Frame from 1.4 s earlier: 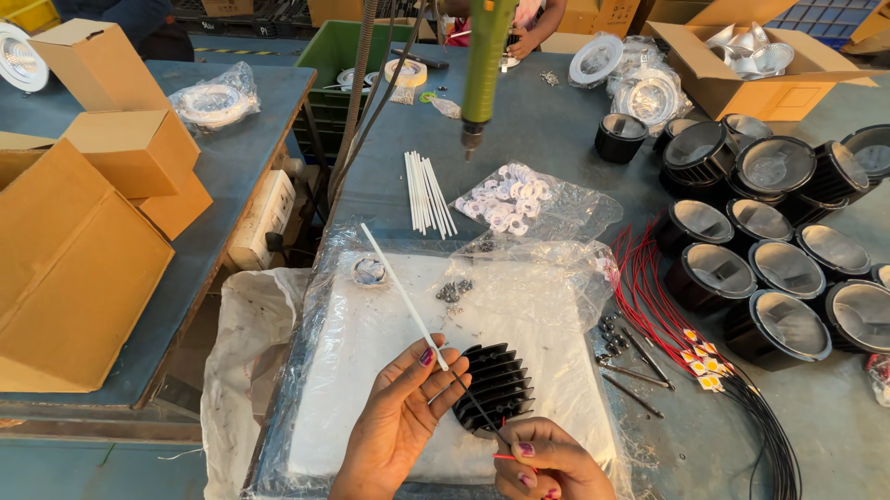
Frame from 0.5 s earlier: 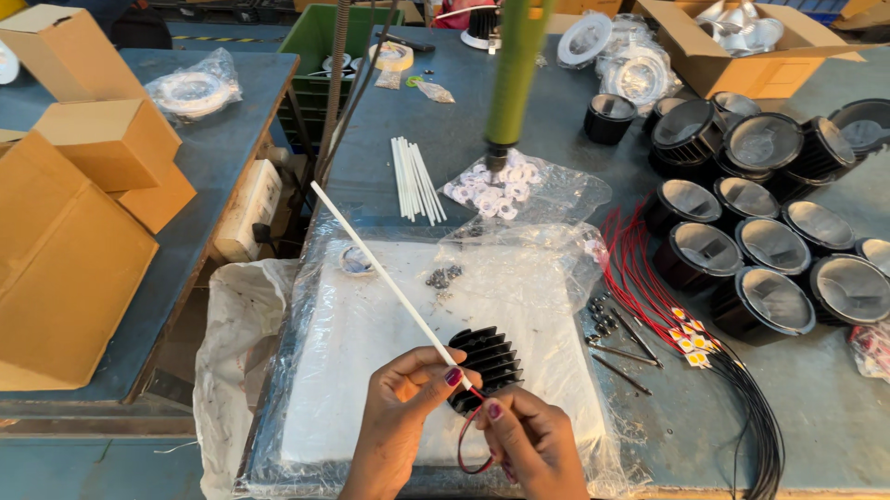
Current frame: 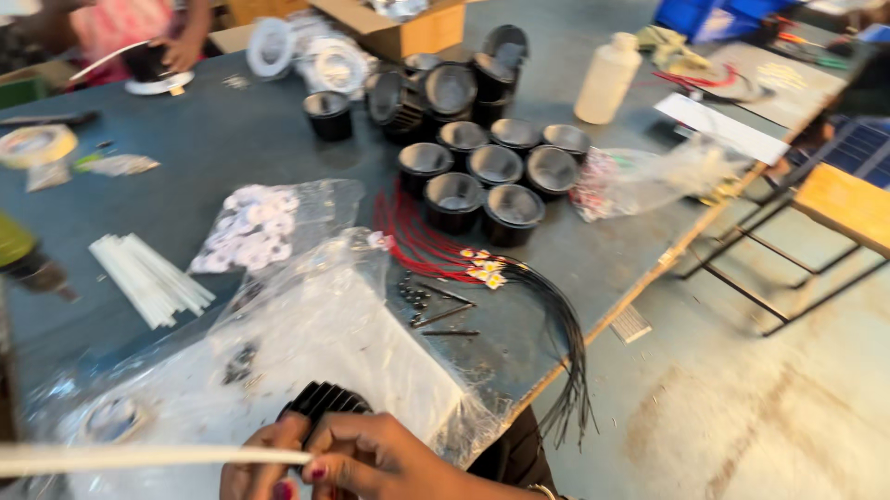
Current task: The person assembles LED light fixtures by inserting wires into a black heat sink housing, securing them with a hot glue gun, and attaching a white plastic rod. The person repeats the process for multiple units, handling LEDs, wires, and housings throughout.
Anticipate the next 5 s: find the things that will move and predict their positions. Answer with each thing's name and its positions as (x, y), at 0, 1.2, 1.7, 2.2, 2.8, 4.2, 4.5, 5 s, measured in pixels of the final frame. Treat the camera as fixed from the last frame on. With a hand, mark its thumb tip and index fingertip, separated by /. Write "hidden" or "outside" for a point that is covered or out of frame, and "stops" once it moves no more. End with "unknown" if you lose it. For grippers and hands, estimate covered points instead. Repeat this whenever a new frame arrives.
black finned heat sink housing: (324, 414) hidden (145, 482) (108, 484) outside outside outside outside
thin white sleeve tube: (153, 457) (162, 365) (148, 425) (150, 425) (283, 455) (72, 438) (125, 413) (116, 405)
red and black LED wire pair: hidden hidden hidden (151, 327) hidden (5, 369) (69, 346) (51, 336)
right hand: (313, 463)/(316, 471) (176, 495)/(179, 482) outside/(171, 496) outside outside outside/(129, 484) (181, 481)/(181, 459) outside/(157, 464)

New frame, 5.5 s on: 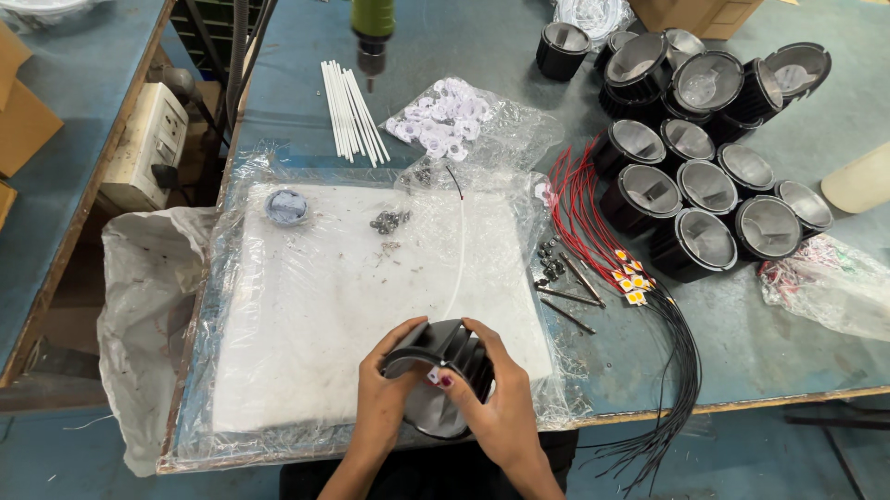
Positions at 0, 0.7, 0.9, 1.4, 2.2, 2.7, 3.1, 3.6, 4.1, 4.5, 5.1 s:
black finned heat sink housing: (441, 378) (436, 414) (437, 402) (424, 399) (417, 394) (454, 450) (447, 437) (441, 426) (440, 420) (443, 422) (425, 421)
thin white sleeve tube: (460, 260) (508, 313) (520, 320) (518, 299) (523, 302) (546, 306) (547, 301) (541, 303) (513, 323) (493, 335) (516, 323)
red and black LED wire pair: (455, 182) (523, 233) (539, 246) (577, 274) (578, 267) (589, 236) (593, 237) (591, 252) (531, 309) (543, 305) (559, 298)
left hand: (429, 359)/(427, 322) (426, 381)/(431, 347) (427, 370)/(431, 341) (416, 369)/(415, 339) (399, 416)/(409, 373) (429, 468)/(441, 386) (418, 433)/(432, 372) (421, 405)/(426, 360) (423, 398)/(426, 357) (425, 400)/(429, 363) (409, 392)/(420, 358)
right hand: (447, 375)/(465, 326) (458, 340)/(460, 352) (465, 341)/(460, 345) (580, 283)/(564, 262) (580, 270)/(576, 269) (592, 241)/(593, 242) (598, 236)/(599, 240) (607, 249)/(584, 246) (480, 351)/(481, 343) (481, 369)/(468, 357) (539, 311)/(513, 292)

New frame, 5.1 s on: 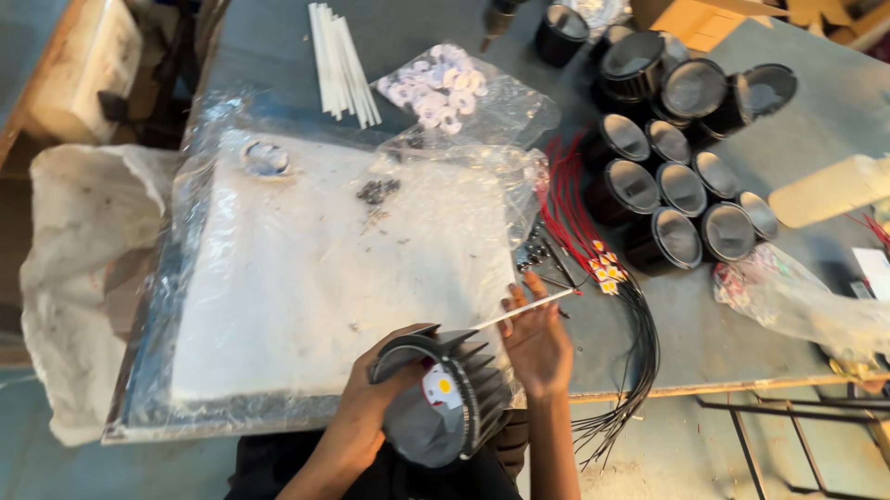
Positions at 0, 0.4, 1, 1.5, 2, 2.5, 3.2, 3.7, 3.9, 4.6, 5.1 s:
black finned heat sink housing: (438, 396) (425, 393) (458, 382) (449, 372) (459, 392) (457, 384) (384, 371) (434, 317) (490, 292) (417, 324) (441, 329)
thin white sleeve tube: (524, 308) (523, 310) (533, 288) (528, 287) (559, 295) (525, 286) (573, 355) (518, 394) (607, 336) (464, 367) (472, 379)
red and black LED wire pair: (578, 289) (585, 287) (583, 257) (585, 258) (627, 253) (569, 253) (714, 388) (687, 390) (676, 390) hidden hidden
left hand: (425, 367)/(434, 335) (415, 364)/(424, 334) (438, 355)/(444, 331) (428, 356)/(437, 333) (434, 384)/(449, 337) (439, 363)/(447, 320) (394, 343)/(431, 330) (418, 331)/(441, 318) (446, 328)/(445, 321) (420, 377)/(413, 258) (471, 384)/(436, 293)
right hand: (549, 299)/(523, 278) (594, 286)/(579, 288) (599, 278)/(563, 268) (590, 264)/(579, 256) (633, 248)/(621, 263) (542, 283)/(519, 288) (470, 340)/(464, 330) (437, 400)/(494, 298) (495, 342)/(515, 288) (436, 387)/(436, 310) (465, 389)/(454, 337)

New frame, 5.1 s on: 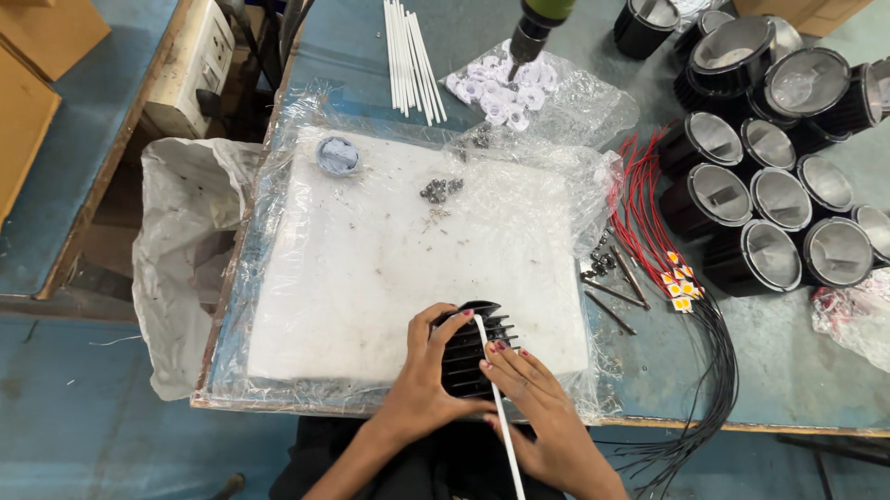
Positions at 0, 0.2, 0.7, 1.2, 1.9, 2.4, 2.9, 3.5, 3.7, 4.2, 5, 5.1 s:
black finned heat sink housing: (473, 354) (475, 357) (468, 347) (480, 356) (483, 333) (486, 331) (502, 353) (506, 347) (506, 343) (522, 367) (536, 372) (536, 371)
thin white sleeve tube: (499, 408) (500, 415) (479, 368) (491, 390) (500, 373) (505, 373) (524, 403) (527, 396) (527, 392) (547, 426) stops
green electric screwdriver: (542, 17) (542, 17) (542, 17) (582, 104) (632, 215) (636, 232) (695, 236) (686, 226) (682, 228) (717, 189) outside outside
left hand: (498, 413)/(471, 317) (497, 417)/(492, 332) (471, 409)/(482, 337) (483, 417)/(495, 343) (494, 392)/(504, 324) (497, 390)/(508, 326) (514, 417)/(526, 343) (518, 409)/(531, 340) (518, 405)/(530, 336) (536, 430)/(547, 355) (544, 439)/(553, 361) (545, 438)/(554, 360)
right hand: (491, 417)/(484, 365) (494, 419)/(485, 373) (540, 310)/(529, 288) unknown

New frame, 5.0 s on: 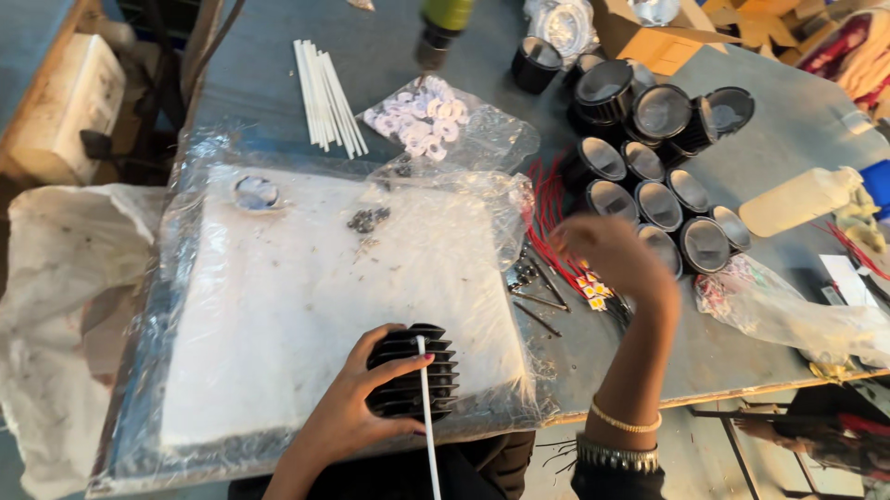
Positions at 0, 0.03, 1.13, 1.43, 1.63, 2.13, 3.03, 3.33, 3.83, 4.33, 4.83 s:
thin white sleeve tube: (427, 418) (428, 416) (436, 412) (437, 412) (435, 412) (436, 415) (429, 401) (426, 397) (438, 422) (442, 414) (441, 410)
green electric screwdriver: (445, 17) (445, 17) (445, 17) (445, 17) (445, 17) (445, 17) (445, 17) (445, 17) (567, 52) (611, 243) (602, 244)
left hand: (423, 436)/(429, 359) (424, 435)/(429, 359) (430, 430)/(436, 357) (431, 429)/(437, 357) (429, 430)/(436, 356) (428, 431)/(435, 355) (415, 327)/(418, 325) (416, 331)/(419, 328) (425, 339)/(428, 336) (431, 332)/(433, 327) (433, 329)/(434, 323)
right hand: (567, 242)/(559, 245) (560, 246)/(553, 244) (530, 268)/(532, 258) (458, 327)/(453, 317) (442, 334)/(434, 320) (447, 333)/(431, 322) (446, 340)/(428, 330) (519, 214)/(517, 193) (623, 37)/(513, 75) (605, 279)/(520, 255) (599, 275)/(522, 257)

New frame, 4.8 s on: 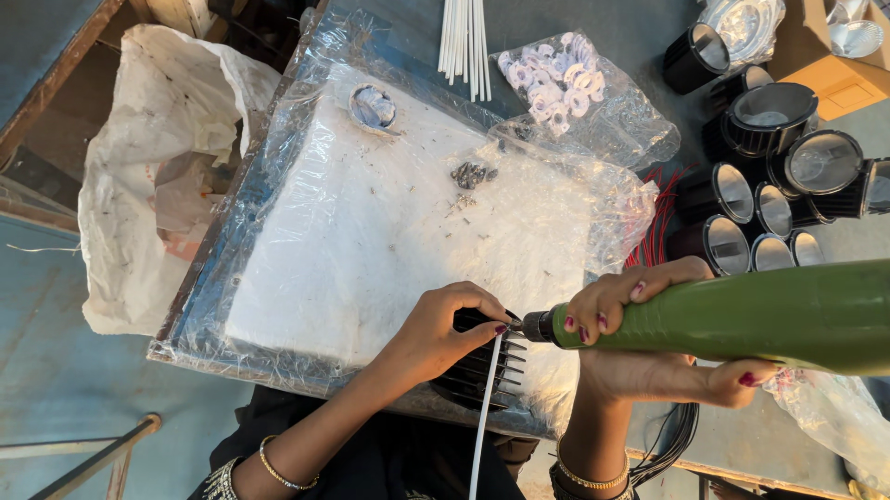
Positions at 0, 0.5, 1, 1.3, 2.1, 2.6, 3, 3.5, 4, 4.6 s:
black finned heat sink housing: (476, 361) (478, 360) (475, 366) (479, 369) (480, 367) (479, 361) (488, 359) (499, 376) (502, 371) (526, 381)
thin white sleeve tube: (483, 417) (483, 416) (485, 426) (487, 431) (489, 426) (489, 420) (493, 424) (504, 447) (507, 438) (537, 451)
green electric screwdriver: (723, 315) (713, 308) (725, 304) (728, 300) (718, 294) (701, 300) (700, 300) (756, 322) (740, 319) (772, 337)
left hand: (501, 332)/(502, 325) (504, 331)/(502, 324) (503, 335)/(502, 328) (504, 338)/(502, 331) (492, 332)/(505, 326) (469, 419)/(484, 293) (486, 415)/(495, 306) (498, 436)/(503, 321) (502, 427)/(508, 317) (526, 440)/(532, 330)
right hand: (768, 389)/(643, 306) (738, 365)/(641, 289) (745, 366)/(641, 291) (758, 367)/(640, 292) (745, 367)/(627, 286) (604, 315)/(609, 294) (599, 312)/(603, 293) (660, 328)/(664, 309) (651, 316)/(657, 302) (671, 341)/(676, 318)

